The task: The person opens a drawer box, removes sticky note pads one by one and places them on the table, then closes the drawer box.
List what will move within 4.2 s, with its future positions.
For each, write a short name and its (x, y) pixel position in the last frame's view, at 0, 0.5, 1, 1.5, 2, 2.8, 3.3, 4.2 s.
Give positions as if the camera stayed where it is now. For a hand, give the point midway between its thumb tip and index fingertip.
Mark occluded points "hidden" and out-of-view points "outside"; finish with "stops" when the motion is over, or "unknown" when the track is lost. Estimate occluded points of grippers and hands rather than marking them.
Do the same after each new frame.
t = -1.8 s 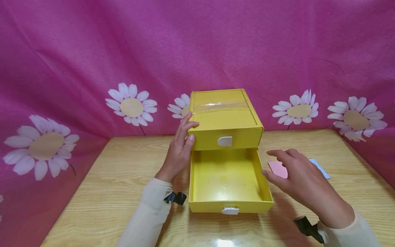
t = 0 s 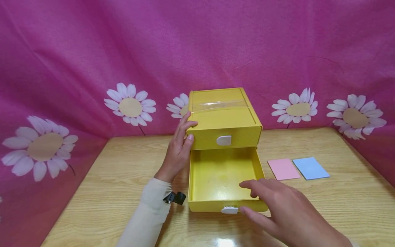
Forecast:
right hand: (240, 195) (236, 204) (233, 211) (233, 213) (233, 220) (231, 216) (231, 217) (234, 211)

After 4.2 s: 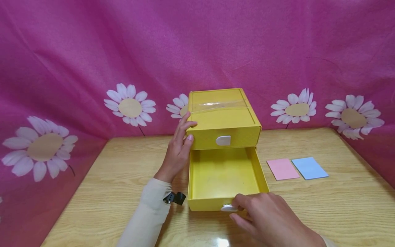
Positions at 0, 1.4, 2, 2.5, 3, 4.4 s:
yellow drawer with white tab handle: (227, 180) (227, 176) (227, 173) (227, 171) (226, 169) (225, 166)
right hand: (233, 211) (234, 195) (233, 191) (232, 187) (231, 183) (229, 176)

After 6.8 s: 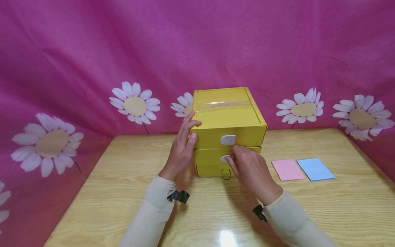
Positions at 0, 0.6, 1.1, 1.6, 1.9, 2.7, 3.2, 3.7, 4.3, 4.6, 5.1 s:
right hand: (230, 157) (230, 156) (229, 156) (232, 157) (232, 159) (228, 165) (228, 171) (228, 175) (231, 179) (230, 177) (229, 175)

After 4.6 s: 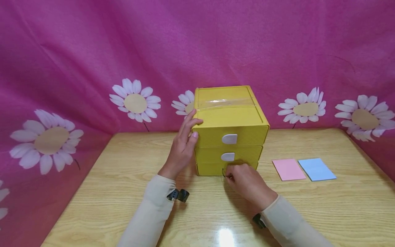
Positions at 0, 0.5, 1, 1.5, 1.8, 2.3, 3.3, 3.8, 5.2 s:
yellow drawer with black loop handle: (227, 169) (227, 169) (227, 169) (227, 170) (227, 171) (227, 172) (227, 174) (227, 175) (228, 180)
right hand: (231, 177) (230, 175) (230, 175) (230, 176) (230, 177) (230, 179) (230, 185) (230, 189) (230, 197)

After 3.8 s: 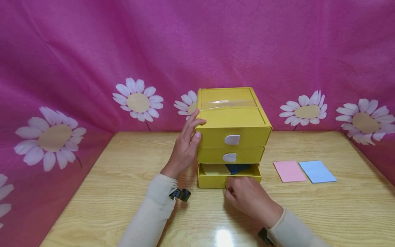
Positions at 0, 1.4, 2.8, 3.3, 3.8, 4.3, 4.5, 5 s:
yellow drawer with black loop handle: (229, 176) (230, 181) (231, 185) stops
right hand: (232, 189) (232, 197) (234, 207) (233, 209) (233, 209) (232, 212) (233, 211) (231, 201)

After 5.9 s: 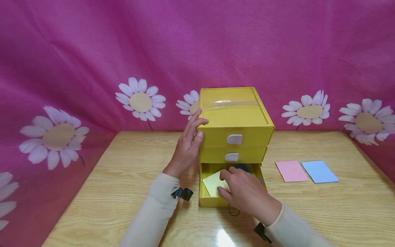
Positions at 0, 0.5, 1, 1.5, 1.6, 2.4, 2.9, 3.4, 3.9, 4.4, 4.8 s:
right hand: (222, 182) (219, 182) (216, 184) (215, 185) (215, 184) (214, 184) (214, 183) (214, 181) (218, 184) (214, 180) (215, 180)

